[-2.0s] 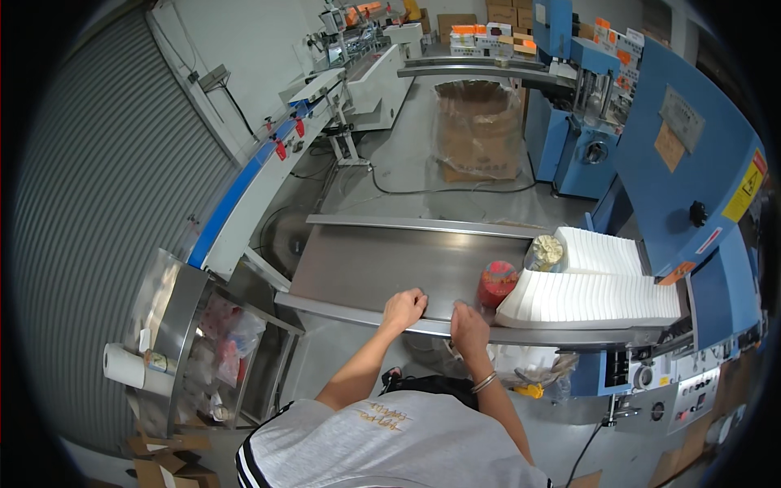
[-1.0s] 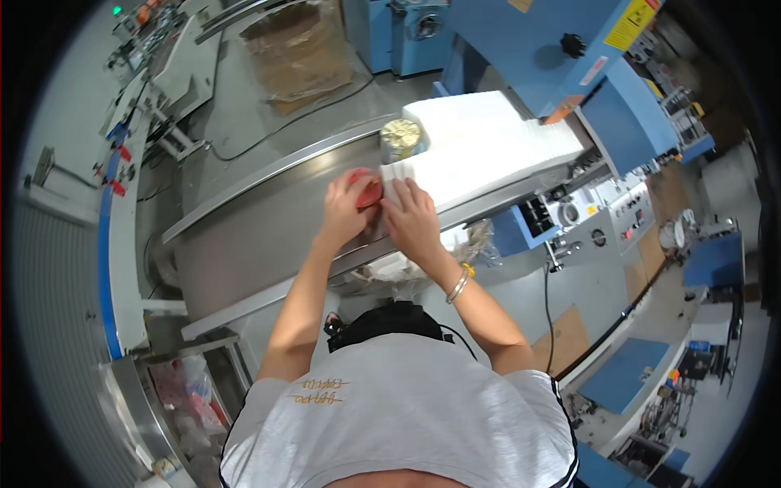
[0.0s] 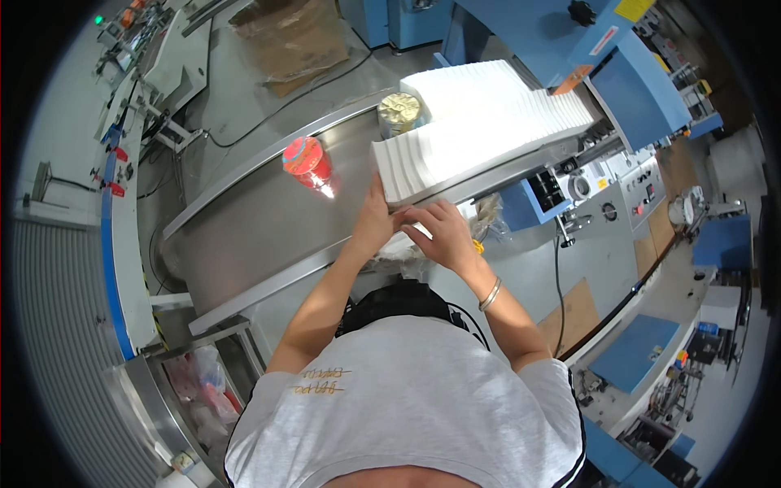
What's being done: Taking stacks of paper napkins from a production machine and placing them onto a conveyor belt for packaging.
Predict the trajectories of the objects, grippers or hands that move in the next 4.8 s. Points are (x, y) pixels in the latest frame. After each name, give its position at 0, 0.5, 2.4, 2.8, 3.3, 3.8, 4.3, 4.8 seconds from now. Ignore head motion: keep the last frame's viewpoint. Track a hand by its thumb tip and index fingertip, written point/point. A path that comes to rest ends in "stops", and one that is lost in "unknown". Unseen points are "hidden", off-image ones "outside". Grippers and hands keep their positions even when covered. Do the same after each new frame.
long row of white napkins: (470, 149) (490, 133) (490, 135) (490, 132) (476, 133) (444, 139) (274, 207) (251, 206)
left hand: (410, 212)/(382, 170) (412, 201)/(378, 161) (409, 202)/(368, 170) (409, 202)/(369, 171) (403, 193)/(374, 170) (385, 178)/(372, 170) (246, 257)/(244, 255) (252, 242)/(243, 241)
right hand: (410, 229)/(408, 212) (415, 212)/(417, 199) (551, 150)/(553, 130) (548, 142)/(550, 131) (536, 123)/(543, 136) (512, 138)/(528, 139) (372, 194)/(399, 175) (368, 148)/(398, 120)

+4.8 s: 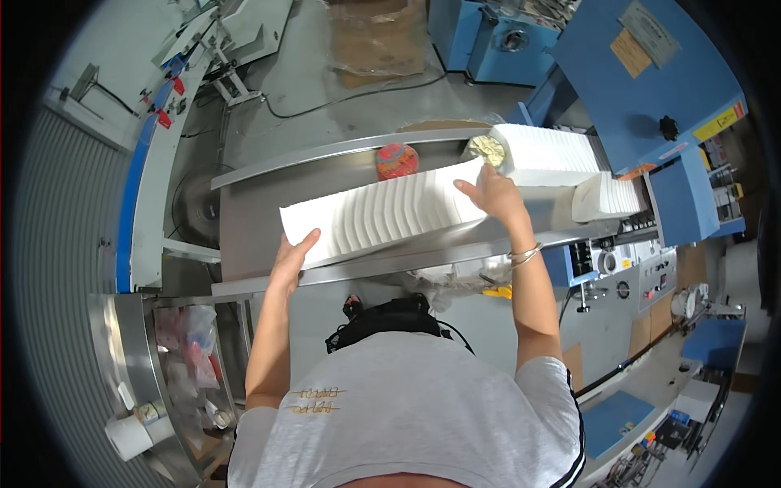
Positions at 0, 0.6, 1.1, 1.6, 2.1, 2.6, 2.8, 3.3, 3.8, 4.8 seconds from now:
red plastic jar: (397, 162) (401, 146) (556, 214) (575, 215) (575, 215) (575, 215) (575, 215) (575, 215) hidden hidden
long row of white napkins: (386, 212) (382, 216) (392, 214) (393, 217) (371, 220) (347, 232) (343, 229) (320, 221) (149, 285) (135, 356)
left hand: (318, 231)/(300, 225) (311, 238)/(299, 229) (308, 237)/(297, 226) (315, 237)/(302, 229) (303, 234)/(294, 227) (274, 239)/(276, 227) (280, 239)/(277, 224) (272, 247)/(259, 220) (144, 330)/(134, 315) (143, 348)/(154, 344)
right hand: (456, 182)/(485, 164) (404, 160)/(424, 124) (558, 206)/(573, 190) (488, 169)/(496, 194) (432, 205)/(449, 195) (427, 213)/(428, 216) (413, 218)/(422, 214) (378, 215)/(392, 196) (162, 253)/(167, 224) (124, 372)/(118, 364)

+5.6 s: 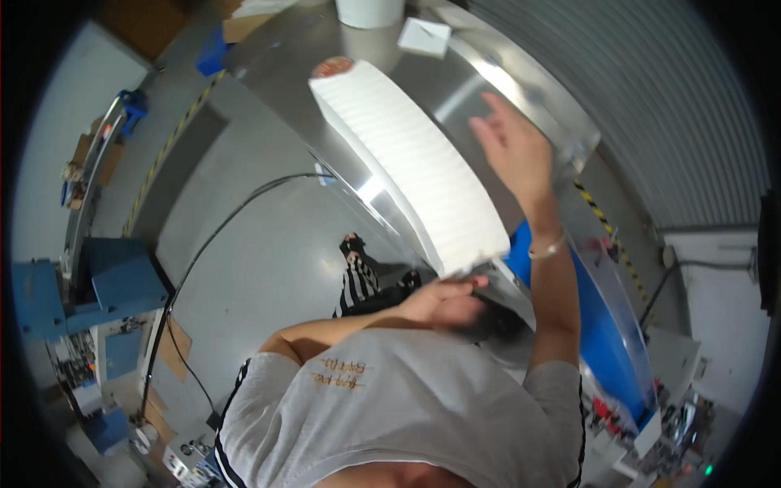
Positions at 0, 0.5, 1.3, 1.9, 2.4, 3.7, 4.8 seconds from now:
long row of white napkins: (415, 165) (416, 165) (437, 168) (432, 164) (429, 162) (425, 157) (425, 151)
small white napkin stack: hidden hidden (510, 255) (533, 260) (597, 314) (597, 314) hidden
small white napkin stack: hidden hidden hidden hidden hidden (517, 245) (609, 330)
left hand: (467, 286)/(480, 276) (480, 298)/(498, 274) (470, 249)/(490, 241) (462, 239)/(477, 222) (460, 240)/(481, 232) (457, 239)/(477, 233) (461, 232)/(480, 220)
right hand: (474, 129)/(485, 103) (488, 251)/(505, 225) (491, 254)/(510, 227) (549, 250)/(545, 255) (522, 256)/(541, 236) (492, 246)/(502, 229) (487, 246)/(497, 221)

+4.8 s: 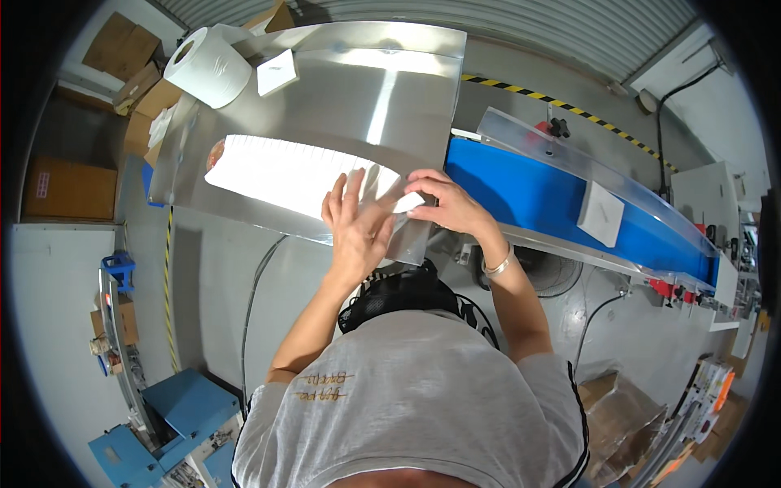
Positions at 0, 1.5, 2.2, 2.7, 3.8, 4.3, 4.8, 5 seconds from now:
long row of white napkins: (299, 174) (294, 177) (288, 173) (288, 174) (284, 174) stops
small white napkin stack: (408, 205) (694, 263) (694, 263) (694, 263) hidden hidden hidden hidden
small white napkin stack: hidden (384, 192) (525, 188) (678, 256) (678, 256) (678, 256) hidden hidden
small white napkin stack: hidden hidden hidden (317, 182) (653, 244) stops
small white napkin stack: hidden hidden hidden hidden (371, 186) (440, 183) (628, 231) (628, 231)
left hand: (379, 215)/(385, 195) (362, 209)/(370, 193) (353, 201)/(357, 181) (353, 212)/(365, 189) (347, 200)/(355, 181) (339, 194)/(338, 173) (337, 197)/(343, 178) (338, 198)/(344, 178)
right hand: (419, 210)/(414, 182) (467, 185)/(473, 157) (530, 177)/(550, 173) (391, 189)/(389, 162) (504, 183)/(521, 160) (473, 171)/(475, 169) (407, 180)/(407, 151) (382, 181)/(380, 153)

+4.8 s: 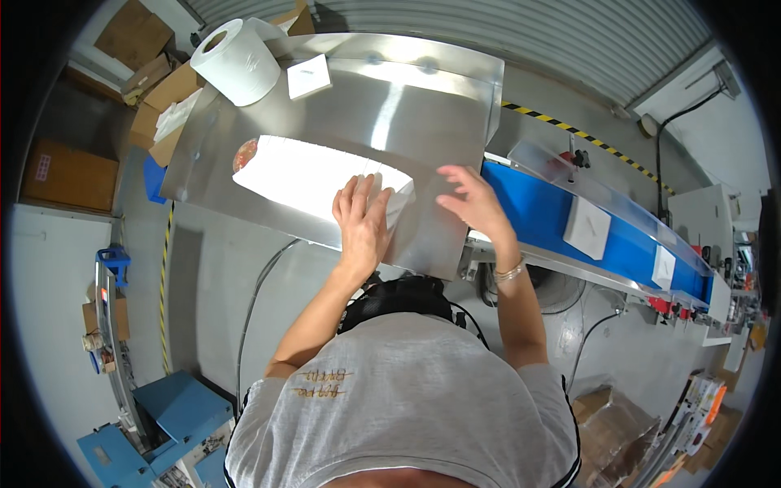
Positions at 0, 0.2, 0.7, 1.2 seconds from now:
small white napkin stack: hidden (403, 196) (416, 206) (564, 219)
left hand: (377, 210)/(386, 191) (378, 211)/(388, 192) (378, 203)/(374, 180) (370, 206)/(379, 191)
right hand: (445, 199)/(447, 171) (422, 198)/(421, 170) (433, 202)/(433, 189) (506, 199)/(519, 178)

